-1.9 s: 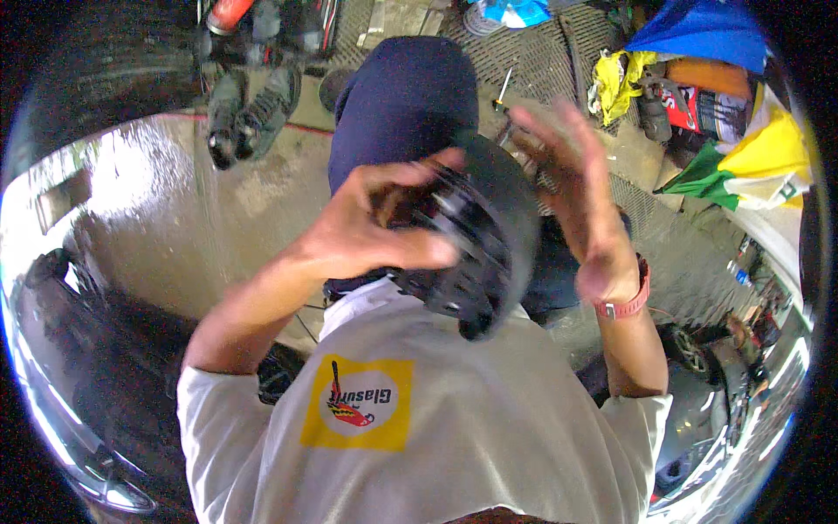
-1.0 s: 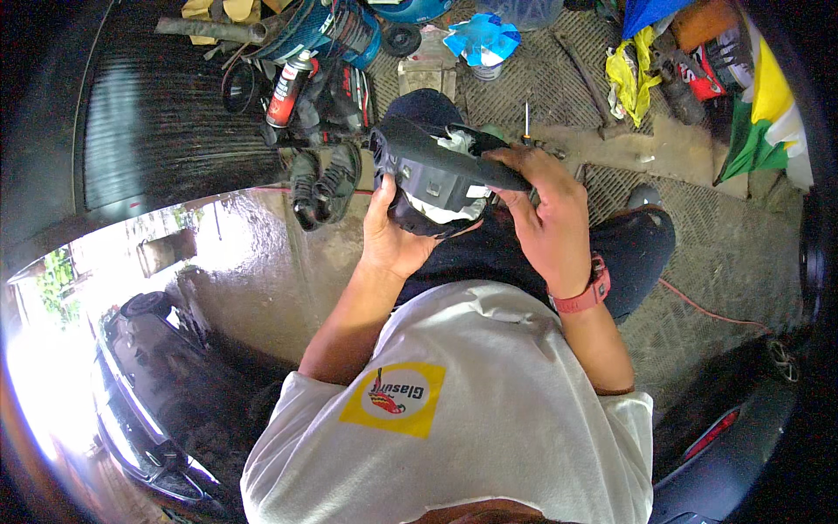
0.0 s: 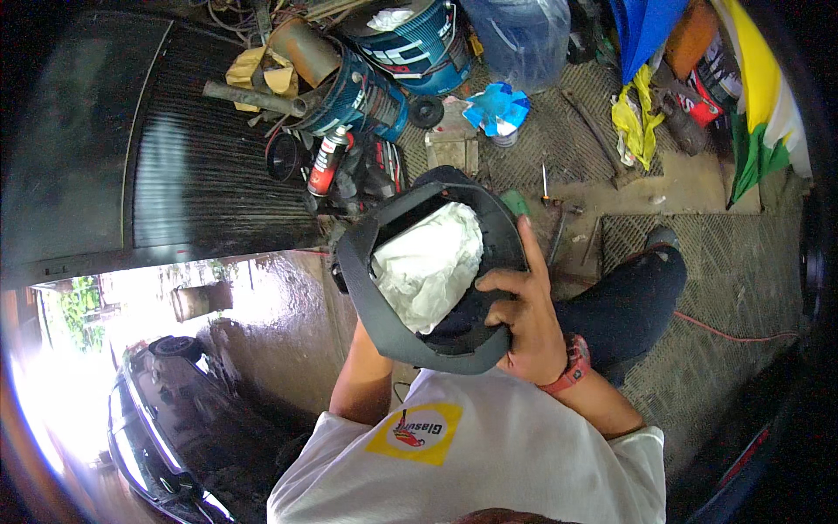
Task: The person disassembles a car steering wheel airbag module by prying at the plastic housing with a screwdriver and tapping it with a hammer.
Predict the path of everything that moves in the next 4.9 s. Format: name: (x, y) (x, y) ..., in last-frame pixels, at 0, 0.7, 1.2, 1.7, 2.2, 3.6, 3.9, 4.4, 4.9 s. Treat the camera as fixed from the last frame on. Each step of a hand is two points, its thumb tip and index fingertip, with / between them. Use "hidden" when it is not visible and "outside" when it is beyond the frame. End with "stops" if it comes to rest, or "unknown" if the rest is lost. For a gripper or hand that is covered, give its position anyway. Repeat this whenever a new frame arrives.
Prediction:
black steering wheel airbag module: (429, 272) (419, 283) (405, 289) (401, 293) (405, 293) (405, 284) (408, 281) (481, 307) (523, 285)
left hand: (371, 278)/(411, 220) (344, 294)/(365, 229) (342, 296)/(357, 228) (339, 299)/(350, 230) (336, 300)/(346, 231) (377, 279)/(398, 209) (379, 280)/(398, 211) (430, 324)/(461, 284) (532, 318)/(496, 238)
right hand: (476, 331)/(490, 315) (448, 363)/(463, 333) (435, 376)/(432, 343) (430, 383)/(427, 348) (434, 375)/(435, 345) (419, 372)/(398, 325) (426, 360)/(432, 333) (505, 364)/(513, 302) (540, 327)/(549, 285)

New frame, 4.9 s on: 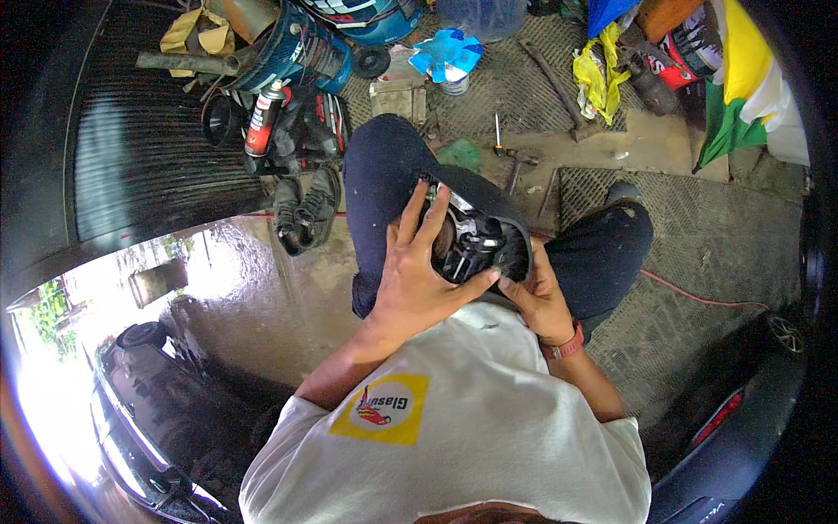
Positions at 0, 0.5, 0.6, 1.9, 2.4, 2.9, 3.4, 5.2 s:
black steering wheel airbag module: (474, 238) (478, 231) (477, 231) (474, 239) (462, 241) (425, 245) (377, 243) (349, 179)
rusty claw hammer: (516, 170) (516, 170) (516, 170) (516, 170) (516, 170) (516, 170) (516, 170) (403, 102)
left hand: (485, 275)/(442, 188) (500, 283)/(458, 193) (499, 283)/(457, 195) (477, 287)/(442, 195) (432, 253)/(425, 208) (404, 256)/(383, 184) (365, 242)/(355, 211) (342, 176)/(338, 146)
right hand: (495, 284)/(503, 239) (493, 285)/(514, 227) (493, 285)/(513, 228) (499, 291)/(513, 212) (489, 248)/(479, 204) (430, 254)/(438, 213) (508, 169)/(515, 148) (467, 143)/(476, 118)

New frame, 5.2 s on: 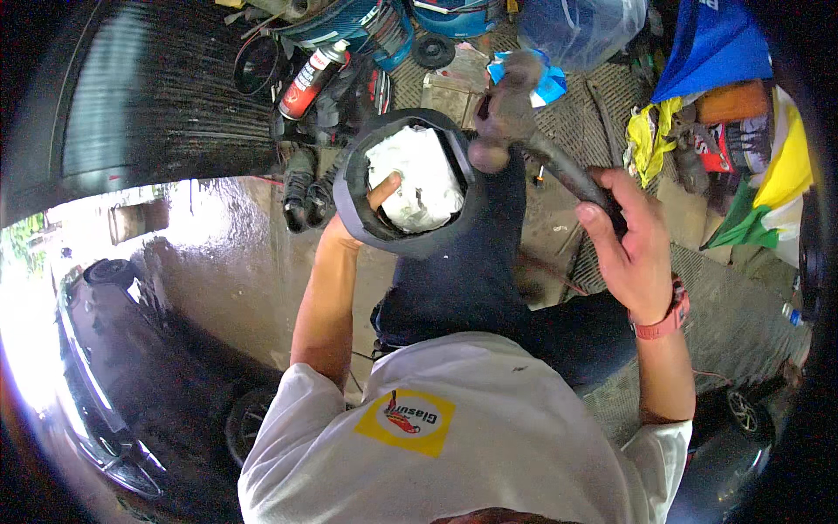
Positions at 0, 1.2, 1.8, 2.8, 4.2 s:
black steering wheel airbag module: (407, 181) (445, 143) (473, 171) (391, 197) (341, 145)
rusty claw hammer: (526, 134) (619, 99) (581, 155) (558, 208) (525, 161)
left hand: (402, 175)/(401, 138) (436, 141)/(417, 85) (465, 173)/(455, 122) (378, 206)/(377, 154) (343, 161)/(400, 135)
right hand: (578, 204)/(590, 181) (633, 180)/(641, 166) (615, 218)/(630, 212) (570, 270)/(580, 268) (543, 237)/(547, 227)

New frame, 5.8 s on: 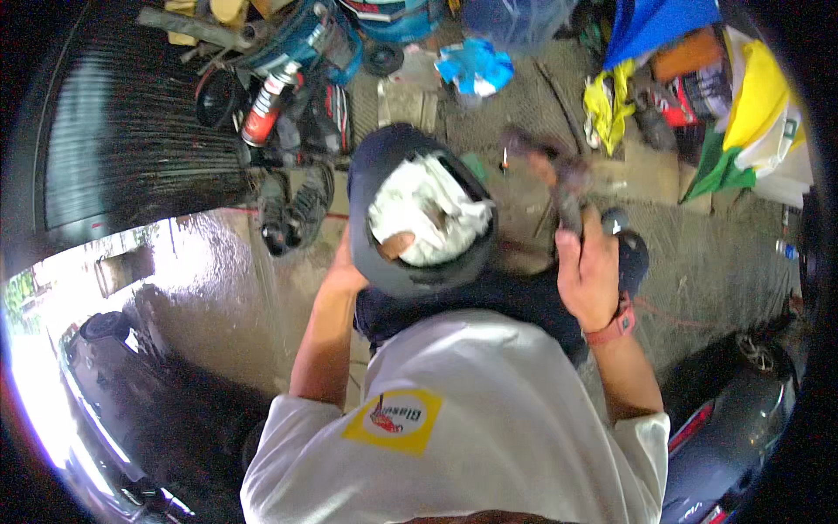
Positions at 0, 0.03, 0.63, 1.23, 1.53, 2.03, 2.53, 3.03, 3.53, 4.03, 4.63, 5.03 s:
black steering wheel airbag module: (422, 212) (422, 203) (421, 217) (479, 213) (475, 226) (464, 244) (471, 244) (477, 239) (477, 254) (489, 241) (498, 132) (444, 165)
rusty claw hammer: (560, 173) (565, 163) (527, 180) (519, 184) stops
left hand: (417, 228)/(395, 171) (415, 228)/(397, 174) (420, 247)/(393, 181) (441, 258)/(439, 191) (438, 258)/(432, 201) (449, 292)/(397, 206) (477, 273)/(425, 194) (489, 290)/(441, 187) (486, 303)/(457, 208) (498, 287)/(471, 192) (498, 187)/(517, 88) (453, 212)/(459, 122)
right hand: (555, 218)/(566, 197) (557, 220)/(569, 197) (508, 197)/(520, 199) (471, 276)/(493, 229) (494, 266)/(503, 231) (482, 285)/(487, 240) (494, 282)/(503, 247) (517, 267)/(528, 210) (538, 280)/(502, 220) (550, 264)/(510, 204) (538, 164)/(524, 108) (483, 178)/(470, 140)

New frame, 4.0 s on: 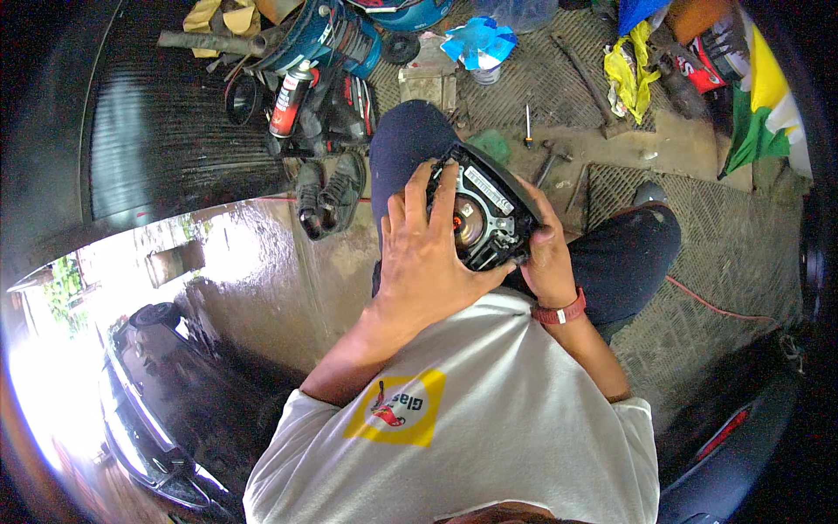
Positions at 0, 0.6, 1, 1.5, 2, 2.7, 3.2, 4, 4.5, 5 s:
black steering wheel airbag module: (479, 210) (469, 99) (426, 138) (415, 156) (393, 150) (384, 156) (374, 201) (404, 311) (381, 338) (381, 323)
flathead screwdriver with black and orange handle: (528, 124) (528, 124) (528, 124) (530, 127) (532, 128) (460, 157) (520, 112) (407, 375) (378, 372) (436, 285)
left hand: (495, 258)/(451, 161) (486, 155)/(471, 52) (448, 185)/(427, 94) (427, 195)/(399, 114) (416, 195)/(369, 114) (400, 199)/(384, 126) (327, 199)/(340, 160) (355, 323)/(378, 265) (341, 331)/(373, 282) (403, 351)/(359, 298)
right hand: (541, 230)/(508, 174) (519, 126)/(505, 74) (469, 148)/(458, 114) (518, 95)/(513, 95) (509, 139)/(524, 139) (486, 163)/(473, 146) (525, 124)/(516, 114) (449, 373)/(439, 349) (398, 372)/(382, 347) (446, 292)/(438, 279)

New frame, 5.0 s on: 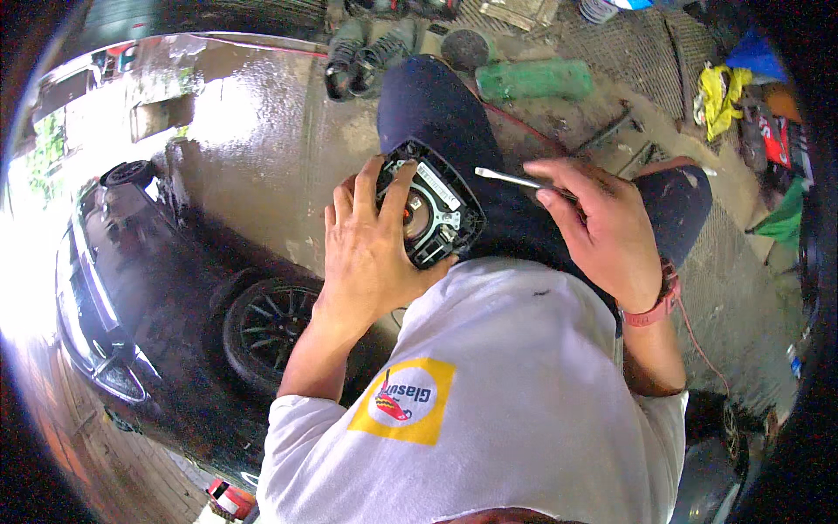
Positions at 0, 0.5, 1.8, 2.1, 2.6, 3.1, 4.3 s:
flathead screwdriver with black and orange handle: (521, 181) (492, 227) (488, 237) (477, 232) (481, 219) hidden (477, 256)
left hand: (437, 252)/(410, 162) (435, 256)/(415, 183) (443, 273)/(438, 191) (448, 259)/(439, 188) (446, 263)/(440, 188) (436, 262)/(418, 193) (445, 258)/(408, 183)
right hand: (546, 192)/(542, 173) (517, 243)/(509, 226) (517, 269)/(504, 238) (490, 279)/(489, 242) (502, 234)/(498, 220) (488, 279)/(483, 237) (487, 267)/(475, 270)

